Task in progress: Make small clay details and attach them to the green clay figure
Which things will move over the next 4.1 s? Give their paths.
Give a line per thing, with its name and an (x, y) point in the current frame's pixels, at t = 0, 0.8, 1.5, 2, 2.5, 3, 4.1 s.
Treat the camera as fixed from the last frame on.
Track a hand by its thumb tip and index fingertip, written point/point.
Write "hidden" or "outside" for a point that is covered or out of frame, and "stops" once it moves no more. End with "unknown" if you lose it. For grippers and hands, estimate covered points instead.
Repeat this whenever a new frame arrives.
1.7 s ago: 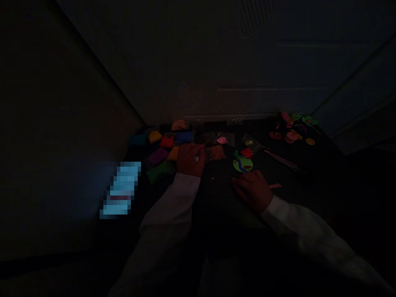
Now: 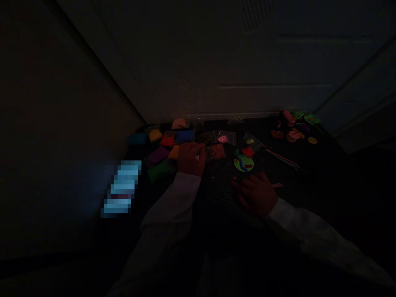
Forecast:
small pink clay ball: hidden hidden hidden hidden (233, 178) (252, 169) (251, 184)
left hand: (204, 149)/(205, 146) (203, 150)/(204, 147) (203, 149)/(205, 147) (203, 149)/(204, 147) (204, 150)/(205, 147) (223, 169)/(226, 161) (243, 192)/(244, 184)
right hand: (239, 194)/(232, 183) (235, 185)/(232, 180) (233, 185)/(230, 181) (233, 183)/(231, 180) (234, 182)/(232, 177) (254, 174)/(248, 172) (264, 211)/(250, 184)

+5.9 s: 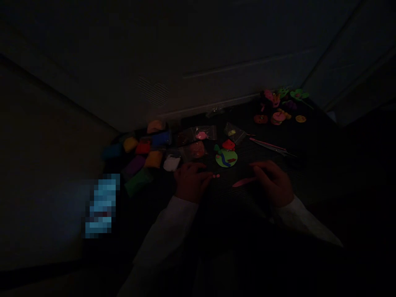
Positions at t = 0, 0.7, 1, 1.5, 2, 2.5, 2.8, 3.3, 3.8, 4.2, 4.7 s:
tiny pink clay piece: hidden (195, 180) (205, 189) (206, 196) (221, 189) (211, 192) (212, 193) (245, 168) (221, 183) (214, 191) (213, 190)
left hand: (211, 177)/(213, 175) (195, 181)/(196, 180) (205, 191)/(206, 188) (208, 198)/(210, 197) (200, 188)/(201, 187) (212, 194)/(215, 191) (212, 192)/(214, 191) (174, 181)/(177, 183) (158, 183)/(160, 188) stops
right hand: (256, 169)/(250, 165) (255, 169)/(251, 166) (229, 190)/(223, 179) (215, 201)/(208, 194) (225, 195)/(224, 191) (219, 197)/(213, 190) (218, 198)/(212, 192) (250, 173)/(247, 169) (226, 188)/(224, 184) (219, 192)/(219, 188) (217, 192)/(214, 188)

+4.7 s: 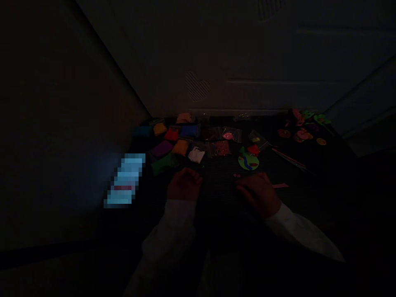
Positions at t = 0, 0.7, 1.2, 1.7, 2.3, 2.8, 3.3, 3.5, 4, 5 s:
tiny pink clay piece: (236, 186) (229, 191) hidden hidden hidden hidden hidden hidden hidden hidden
right hand: (239, 189)/(236, 185) (229, 192)/(233, 186) (236, 201)/(231, 185) (235, 202)/(230, 187) (234, 202)/(230, 187) (236, 199)/(232, 184) (238, 198)/(232, 188) (236, 200)/(230, 188) (238, 196)/(233, 182) (237, 195)/(233, 183)

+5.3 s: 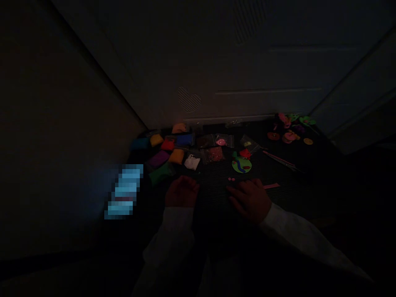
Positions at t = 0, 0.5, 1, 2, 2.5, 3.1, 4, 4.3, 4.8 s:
tiny pink clay piece: hidden hidden hidden (242, 173) (264, 90) (251, 98) (238, 83) (239, 83) (232, 91)
left hand: (182, 177)/(185, 181) (183, 177)/(185, 181) (183, 177)/(185, 181) (193, 174)/(194, 175) (236, 92)/(229, 95) (233, 99)/(235, 92) (221, 93)/(208, 74) (223, 92)/(212, 75) (224, 92)/(210, 78)
right hand: (233, 199)/(227, 189) (232, 200)/(227, 189) (231, 200)/(226, 189) (243, 176)/(240, 176) (268, 91)/(260, 94) (256, 101)/(256, 88) (239, 116)/(237, 78) (242, 114)/(239, 73) (244, 118)/(237, 77)

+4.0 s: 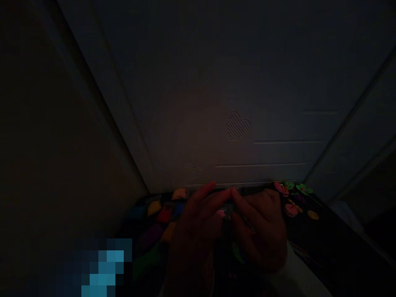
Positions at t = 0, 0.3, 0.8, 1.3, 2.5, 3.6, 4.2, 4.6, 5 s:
tiny pink clay piece: (233, 190) (234, 191) (229, 198) (229, 203) (243, 213) outside hidden hidden hidden
left hand: (219, 210)/(210, 187) (221, 209)/(213, 185) (222, 207)/(212, 187) (224, 206)/(211, 188) (241, 220)/(224, 194) (211, 250)/(214, 241) stops
right hand: (236, 217)/(231, 193) (239, 218)/(233, 193) (241, 225)/(231, 199) (246, 227)/(238, 204) (246, 221)/(245, 220) outside/(231, 292) outside outside outside/(227, 285)

